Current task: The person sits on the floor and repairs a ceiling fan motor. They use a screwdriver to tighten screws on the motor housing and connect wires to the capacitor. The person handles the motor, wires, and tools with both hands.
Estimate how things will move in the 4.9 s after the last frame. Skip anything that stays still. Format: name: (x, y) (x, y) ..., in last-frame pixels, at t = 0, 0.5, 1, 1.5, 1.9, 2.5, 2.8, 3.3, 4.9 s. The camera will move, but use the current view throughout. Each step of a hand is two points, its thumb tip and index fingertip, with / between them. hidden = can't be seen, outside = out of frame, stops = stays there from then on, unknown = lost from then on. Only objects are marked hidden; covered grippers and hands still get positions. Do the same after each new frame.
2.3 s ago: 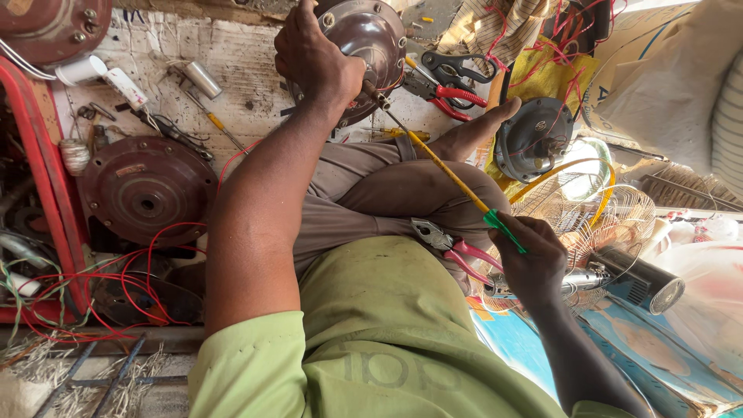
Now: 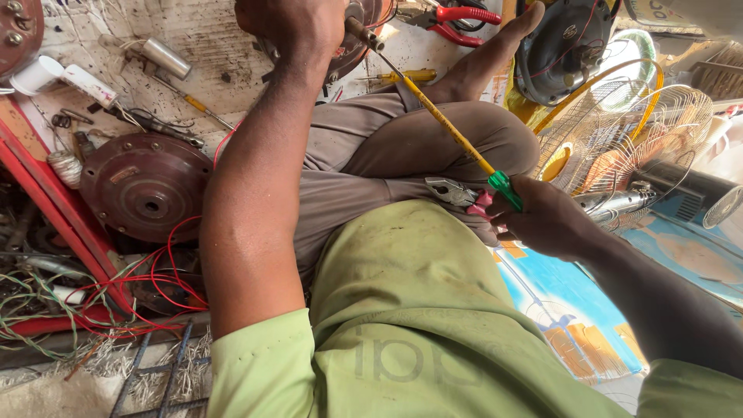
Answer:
long yellow screwdriver with green handle: (453, 131) (438, 135) (466, 131) (458, 132) (457, 134) (462, 136) (458, 134) (457, 133) (452, 102)
right hand: (510, 215)/(495, 202) (493, 241)/(493, 228) (517, 197)/(514, 173) (506, 204)/(507, 177) (504, 202)/(505, 176) (509, 207)/(511, 171) (506, 207)/(506, 179) (504, 207)/(508, 170) (520, 224)/(502, 202)

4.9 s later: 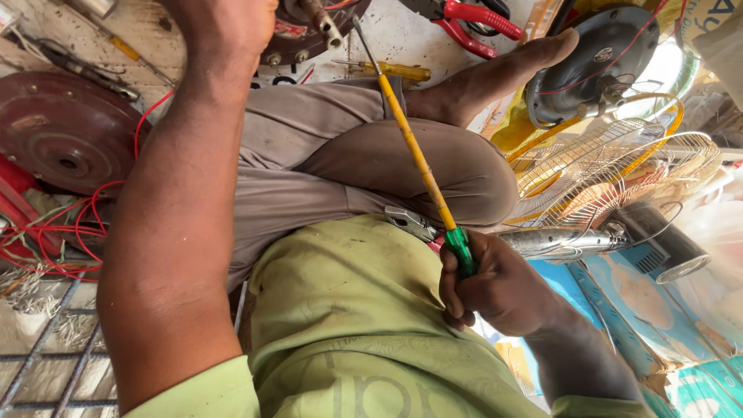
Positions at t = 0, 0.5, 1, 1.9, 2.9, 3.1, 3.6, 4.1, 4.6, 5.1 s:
long yellow screwdriver with green handle: (416, 151) (428, 151) (459, 134) outside outside stops
pliers with pink handles: (427, 232) (427, 232) (427, 232) (427, 232) (427, 232) (427, 232) (366, 156) (392, 246) (435, 331) (435, 331)
right hand: (459, 297)/(450, 264) (456, 300)/(451, 256) (502, 238)/(496, 237) (482, 33)/outside (304, 26)/(307, 31) (385, 96)/(388, 97) (363, 206)/(372, 158) (402, 281)/(404, 268) (386, 90)/(394, 68) outside

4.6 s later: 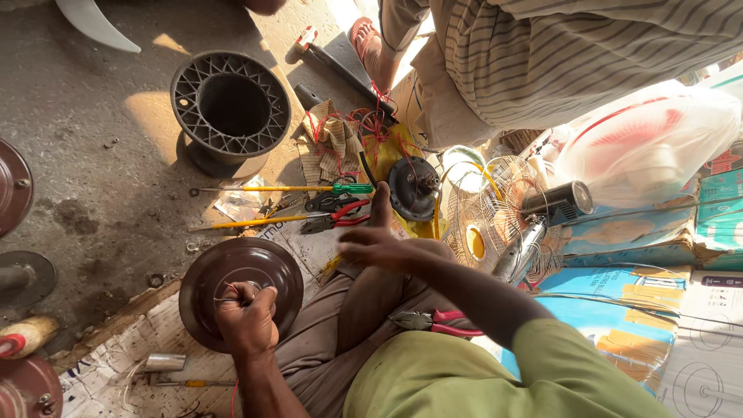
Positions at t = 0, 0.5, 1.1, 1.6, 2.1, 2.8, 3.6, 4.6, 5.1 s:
dark brown ceiling fan motor with shaft: (241, 294) (240, 288) (332, 372) outside (336, 336) (328, 322) (322, 343) (336, 329) (336, 329)
black plastic spool stand: (230, 113) (230, 113) (302, 135) (331, 270) hidden hidden hidden hidden hidden
left hand: (272, 289)/(252, 298) (271, 284)/(254, 298) (381, 393)/(357, 405) outside (379, 331)/(364, 343) (371, 333)/(343, 353) (207, 399)/(200, 398) (160, 362)/(168, 360) (208, 413)/outside
right hand: (345, 248)/(343, 243) (331, 190)/(322, 198) (360, 148)/(353, 129) (355, 275)/(336, 270) (361, 272)/(347, 242) (359, 259)/(343, 235) (339, 352)/(329, 339) (420, 271)/(409, 258) (417, 244)/(404, 230)

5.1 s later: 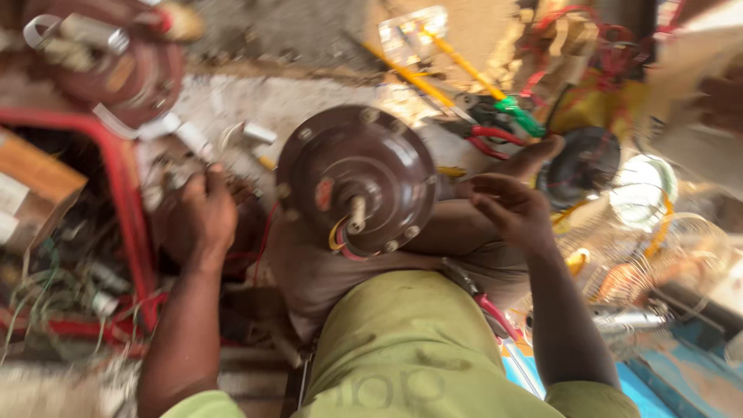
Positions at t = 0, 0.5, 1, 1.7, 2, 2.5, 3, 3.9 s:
dark brown ceiling fan motor with shaft: (355, 182) (317, 197) (305, 185) (300, 194) (301, 198) (301, 195) (319, 188) (331, 165)
small off-white capacitor bracket: hidden (173, 213) (293, 300) (290, 223) (290, 231) (287, 231) (319, 210) (329, 175)
small yellow-handled screwdriver: (449, 172) (449, 172) (449, 172) (449, 172) (449, 172) (449, 172) (449, 172) (405, 175)
left hand: (210, 170)/(210, 181) (192, 243)/(186, 234) (277, 318)/(270, 310) (307, 226)/(281, 217) (309, 229)/(283, 221) (308, 228)/(287, 219) (311, 221)/(294, 205) (334, 192)/(315, 174)
right hand: (476, 196)/(476, 176) (329, 222)/(307, 205) (312, 206)/(315, 184) (299, 216)/(294, 191) (301, 221)/(288, 202) (296, 215)/(293, 194) (409, 172)/(411, 159) (406, 144)/(407, 146)

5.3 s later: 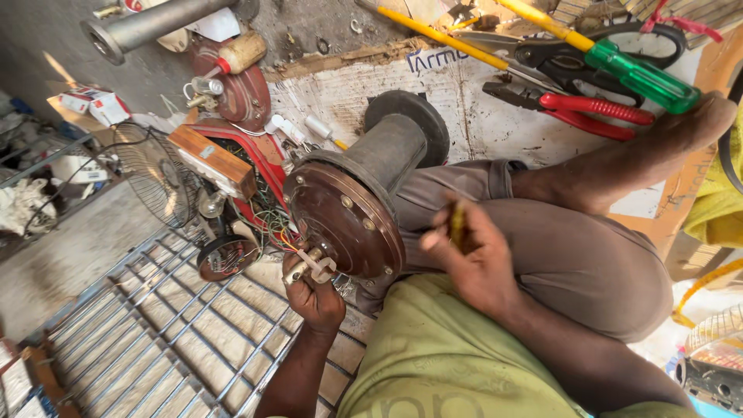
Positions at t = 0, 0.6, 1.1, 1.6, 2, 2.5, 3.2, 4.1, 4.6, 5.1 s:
dark brown ceiling fan motor with shaft: (344, 221) (307, 282) (255, 363) (262, 364) (263, 367) (261, 371) (259, 373) (256, 374) (258, 375) (252, 376)
small off-white capacitor bracket: (316, 266) (292, 325) (260, 375) (267, 373) (263, 373) (261, 377) (260, 380) (257, 380) (260, 382) (253, 383)
small yellow-handled screwdriver: (457, 221) (382, 300) outside outside outside outside outside outside outside outside
left hand: (319, 268)/(309, 249) (280, 338)/(256, 330) (241, 414)/(204, 417) (248, 416)/outside outside outside outside outside outside outside
right hand: (423, 244)/(438, 199) (424, 277)/(429, 246) outside outside outside outside outside/(315, 411) outside/(325, 397) outside outside

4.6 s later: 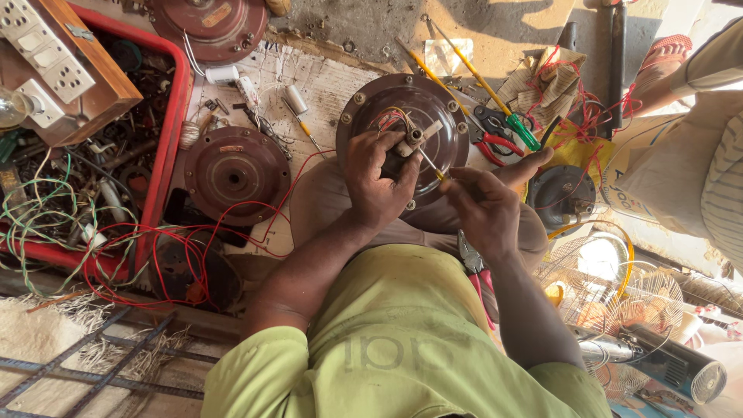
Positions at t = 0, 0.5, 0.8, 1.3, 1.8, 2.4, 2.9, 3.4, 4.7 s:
dark brown ceiling fan motor with shaft: (403, 142) (401, 138) (400, 140) (397, 140) (397, 140) (405, 130) (411, 121) (407, 130) (404, 152)
small off-white capacitor bracket: (418, 139) (414, 136) (414, 137) (416, 136) (414, 134) (424, 130) (430, 126) (405, 128) (398, 136)
small yellow-handled screwdriver: (441, 176) (441, 181) (436, 178) (438, 175) (441, 174) (508, 160) (454, 136) (445, 143) (487, 154)
silver cylindrical capacitor: (295, 100) (295, 100) (295, 100) (295, 100) (295, 100) (295, 100) (291, 93) (346, 145) (385, 115)
left hand: (414, 153)/(402, 134) (414, 151)/(399, 131) (418, 148)/(401, 123) (415, 147)/(410, 122) (414, 144)/(406, 123) (314, 126)/(308, 121) (314, 79)/(290, 80) (335, 127)/(327, 96) (326, 191)/(328, 186)
right hand: (447, 182)/(449, 175) (443, 185)/(438, 180) (441, 180)/(432, 181) (438, 186)/(447, 172) (438, 182)/(444, 172) (497, 156)/(497, 150) (415, 149)/(441, 101) (413, 158)/(418, 122) (453, 157)/(455, 144)

